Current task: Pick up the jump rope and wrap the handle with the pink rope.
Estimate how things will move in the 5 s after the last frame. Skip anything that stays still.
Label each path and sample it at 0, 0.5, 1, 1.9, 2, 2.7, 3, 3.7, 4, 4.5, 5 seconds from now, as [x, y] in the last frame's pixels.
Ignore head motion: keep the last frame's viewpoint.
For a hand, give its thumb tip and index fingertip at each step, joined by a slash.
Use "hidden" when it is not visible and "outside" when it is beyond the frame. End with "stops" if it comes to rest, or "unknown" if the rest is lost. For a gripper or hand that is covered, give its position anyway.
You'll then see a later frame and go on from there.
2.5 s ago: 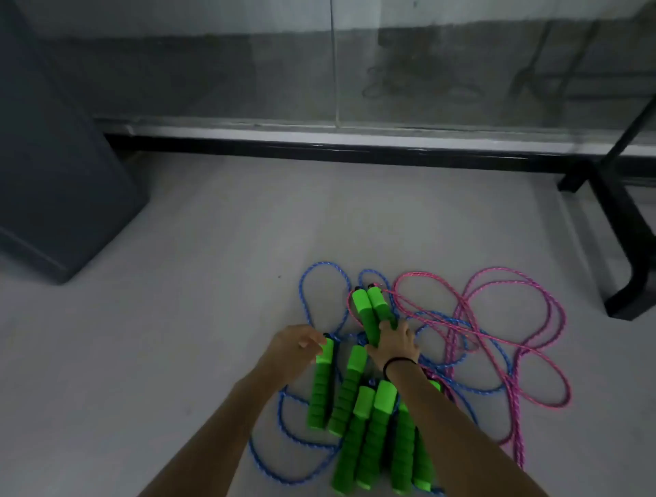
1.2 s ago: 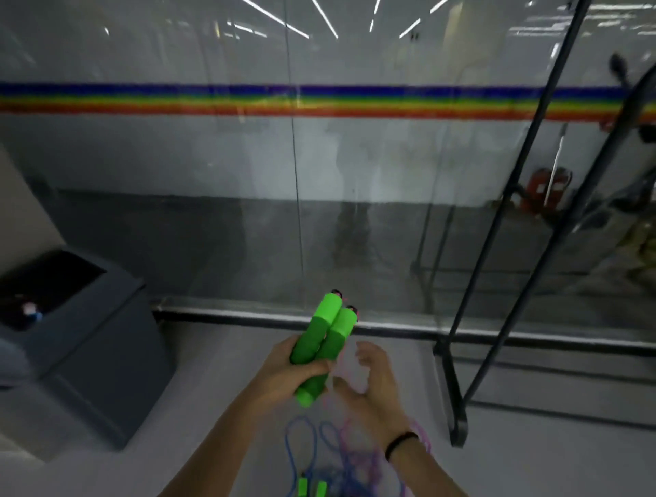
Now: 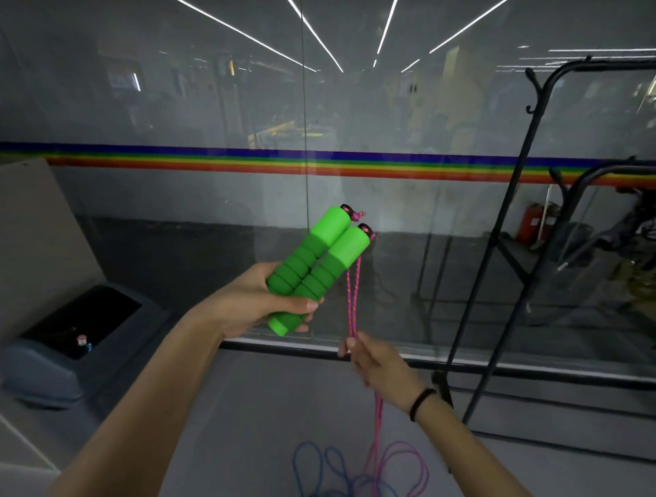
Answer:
pink jump rope with green handles: [320, 268] [347, 311] [360, 291] [352, 324] [354, 329] [316, 236] [326, 271] [361, 318] [355, 297] [318, 263] [357, 319]
left hand: [316, 316]/[321, 291] [317, 337]/[327, 314] [336, 337]/[343, 309] [321, 348]/[329, 319] [321, 354]/[330, 328] [319, 278]/[293, 225] [314, 306]/[320, 241] [337, 357]/[342, 299] [338, 338]/[337, 284] [318, 302]/[304, 262] [334, 345]/[349, 303]
right hand: [347, 338]/[341, 357] [346, 302]/[359, 312] [358, 307]/[369, 303] [342, 305]/[348, 294] [340, 304]/[343, 295] [333, 295]/[332, 313] [335, 299]/[341, 300] [355, 270]/[352, 280] [358, 271]/[343, 277] [339, 310]/[341, 322] [357, 290]/[357, 284]

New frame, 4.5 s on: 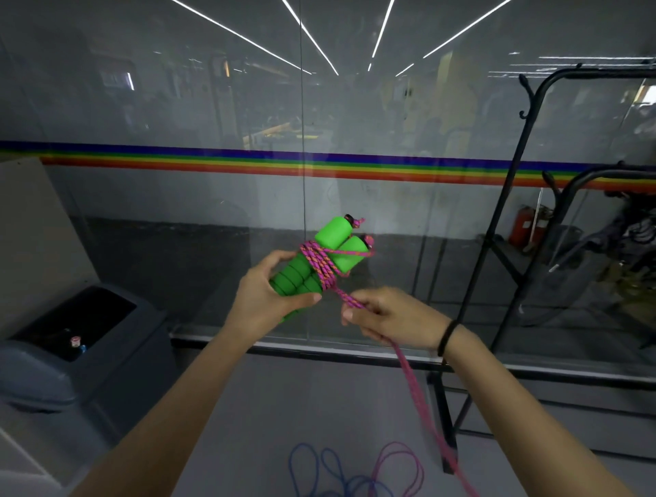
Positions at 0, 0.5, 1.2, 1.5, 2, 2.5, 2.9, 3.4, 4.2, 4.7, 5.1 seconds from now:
pink jump rope with green handles: [321, 263] [360, 318] [329, 236] [319, 230] [353, 301] [369, 317] [349, 263] [332, 252] [343, 260] [341, 260] [348, 264]
left hand: [321, 301]/[306, 262] [337, 344]/[352, 302] [329, 285]/[318, 239] [327, 266]/[308, 229] [334, 324]/[347, 270] [341, 358]/[365, 307] [354, 305]/[349, 273] [343, 284]/[321, 253] [356, 300]/[335, 249] [359, 299]/[341, 257] [364, 303]/[345, 260]
right hand: [342, 309]/[344, 321] [361, 289]/[360, 283] [356, 271]/[346, 280] [347, 287]/[341, 305] [358, 293]/[366, 284] [361, 276]/[368, 283] [367, 271]/[381, 292] [361, 299]/[363, 309] [366, 252]/[371, 231] [366, 225]/[368, 202] [392, 198]/[371, 204]

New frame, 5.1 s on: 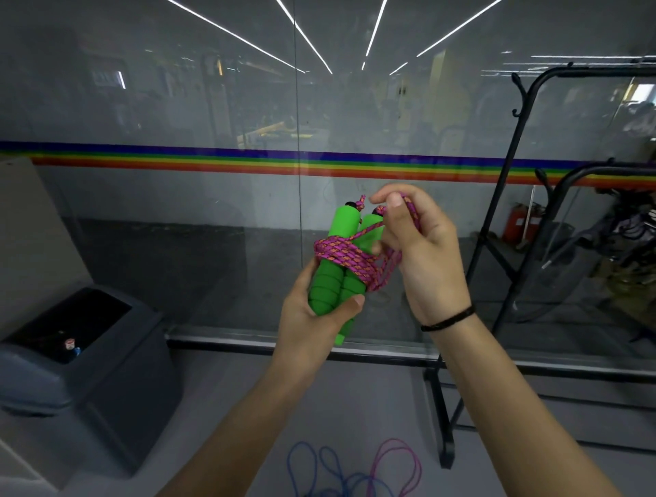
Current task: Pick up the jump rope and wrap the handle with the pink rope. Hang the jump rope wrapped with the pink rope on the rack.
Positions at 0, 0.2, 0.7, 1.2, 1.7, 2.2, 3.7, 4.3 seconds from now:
pink jump rope with green handles: [346, 260] [342, 258] [337, 247] [334, 245] [335, 250] [336, 251] [328, 304] [348, 341]
left hand: [362, 299]/[344, 257] [366, 296]/[337, 249] [358, 291]/[324, 236] [353, 289]/[324, 232] [349, 298]/[305, 238] [343, 299]/[307, 239] [337, 331]/[341, 324] [355, 348]/[349, 366]
right hand: [390, 195]/[369, 201] [374, 215]/[345, 205] [357, 226]/[347, 211] [341, 254]/[341, 249] [337, 257]/[346, 243] [355, 249]/[367, 245] [393, 189]/[391, 187] [332, 220]/[328, 219]

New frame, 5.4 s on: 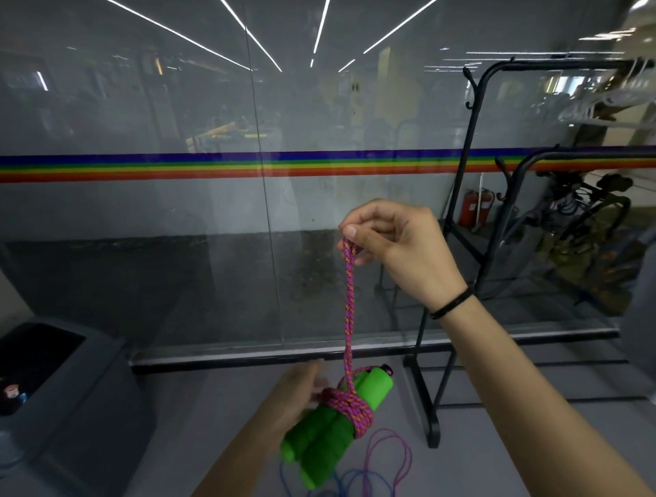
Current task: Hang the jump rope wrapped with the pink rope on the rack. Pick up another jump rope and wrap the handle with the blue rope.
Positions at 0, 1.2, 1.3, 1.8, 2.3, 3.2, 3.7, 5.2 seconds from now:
pink jump rope with green handles: [341, 420] [390, 301] [390, 287] [405, 206] [428, 149] [447, 164] stops
left hand: [321, 360]/[333, 372] [410, 203]/[410, 203] [409, 191]/[409, 192] [422, 126]/[424, 126] [445, 72]/[446, 71] [462, 90]/[463, 87] [411, 144]/[414, 145] [303, 471]/[307, 468]
right hand: [346, 228]/[341, 229] [413, 201]/[413, 202] [413, 188]/[413, 190] [432, 129]/[433, 129] [460, 69]/[459, 68] [478, 91]/[478, 89] [425, 152]/[421, 154] [315, 468]/[311, 472]

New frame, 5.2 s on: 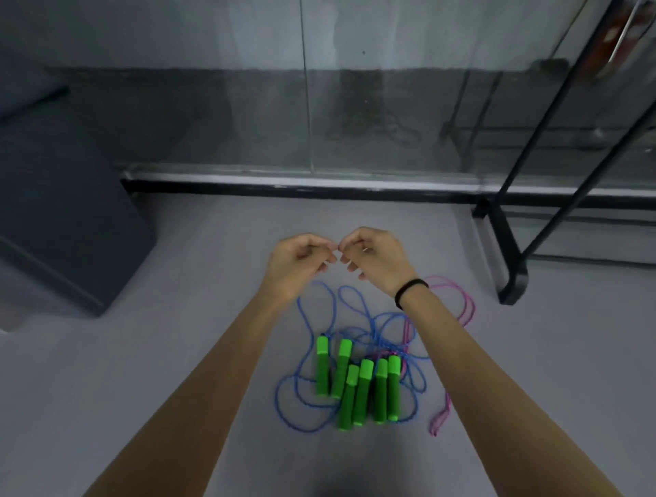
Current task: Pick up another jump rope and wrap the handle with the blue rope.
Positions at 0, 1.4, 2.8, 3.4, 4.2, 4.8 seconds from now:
left hand: [325, 248]/[333, 245] [320, 336]/[322, 336] unknown
right hand: [347, 248]/[340, 251] [317, 364]/[337, 354] unknown

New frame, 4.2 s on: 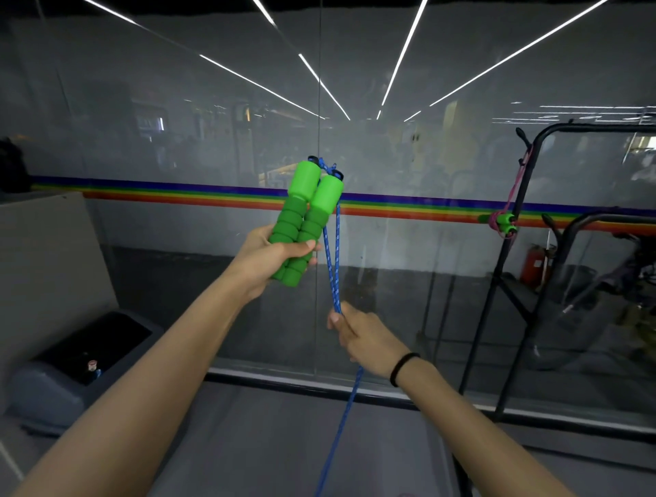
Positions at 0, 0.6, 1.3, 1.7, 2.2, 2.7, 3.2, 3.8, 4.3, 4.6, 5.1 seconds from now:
blue jump rope with green handles: [304, 222] [329, 288] [349, 298] [357, 285] [351, 244] [350, 243] [343, 259] [343, 311] [351, 246] [337, 257] [355, 332]
left hand: [315, 248]/[315, 236] [304, 307]/[312, 290] [318, 313]/[331, 302] [335, 315]/[345, 293] [340, 282]/[341, 255] [324, 274]/[335, 247] [306, 279]/[327, 256] [313, 335]/[321, 316] [341, 292]/[350, 271] [331, 299]/[329, 244] [322, 344]/[357, 312]
right hand: [330, 311]/[329, 328] [339, 258]/[341, 264] [363, 265]/[360, 276] [382, 272]/[367, 270] [363, 279]/[348, 293] [357, 274]/[360, 283] [347, 275]/[349, 272] [337, 304]/[352, 281] [356, 269]/[354, 288] [344, 310]/[347, 327] [340, 322]/[361, 309]

